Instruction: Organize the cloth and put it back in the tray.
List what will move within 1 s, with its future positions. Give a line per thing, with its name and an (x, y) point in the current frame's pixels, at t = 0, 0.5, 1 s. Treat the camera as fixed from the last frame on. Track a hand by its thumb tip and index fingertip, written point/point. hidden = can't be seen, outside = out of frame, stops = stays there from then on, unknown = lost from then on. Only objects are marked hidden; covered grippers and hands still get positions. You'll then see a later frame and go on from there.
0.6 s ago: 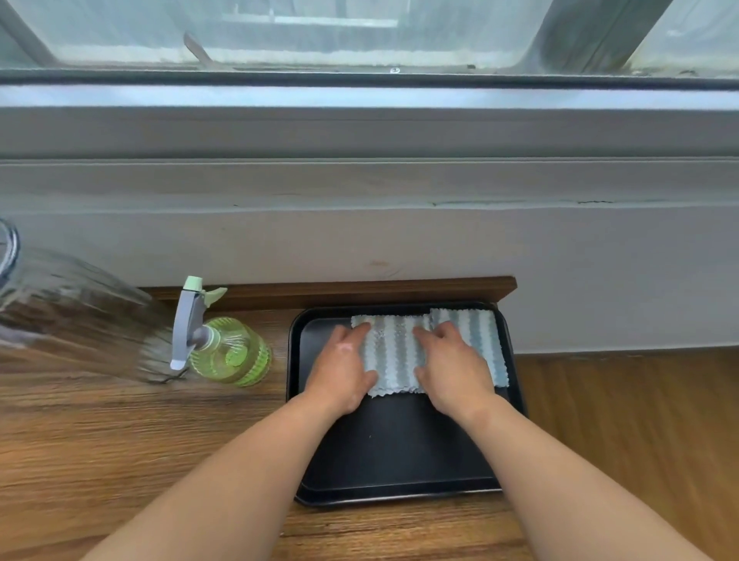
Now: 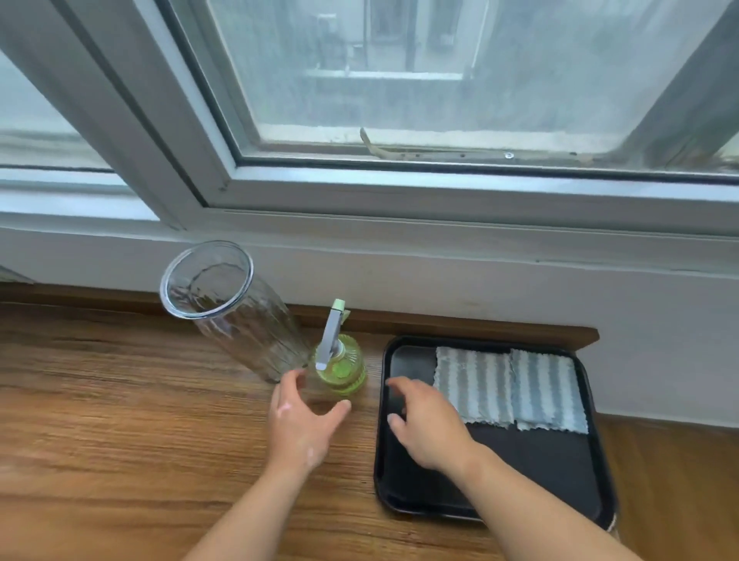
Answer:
green spray bottle: (338, 356) (347, 350) (423, 364)
left hand: (347, 402)/(307, 374) (367, 375)/(346, 338) (437, 393)/(423, 349)
right hand: (390, 410)/(387, 375) (426, 447)/(418, 426) (506, 458)/(503, 429)

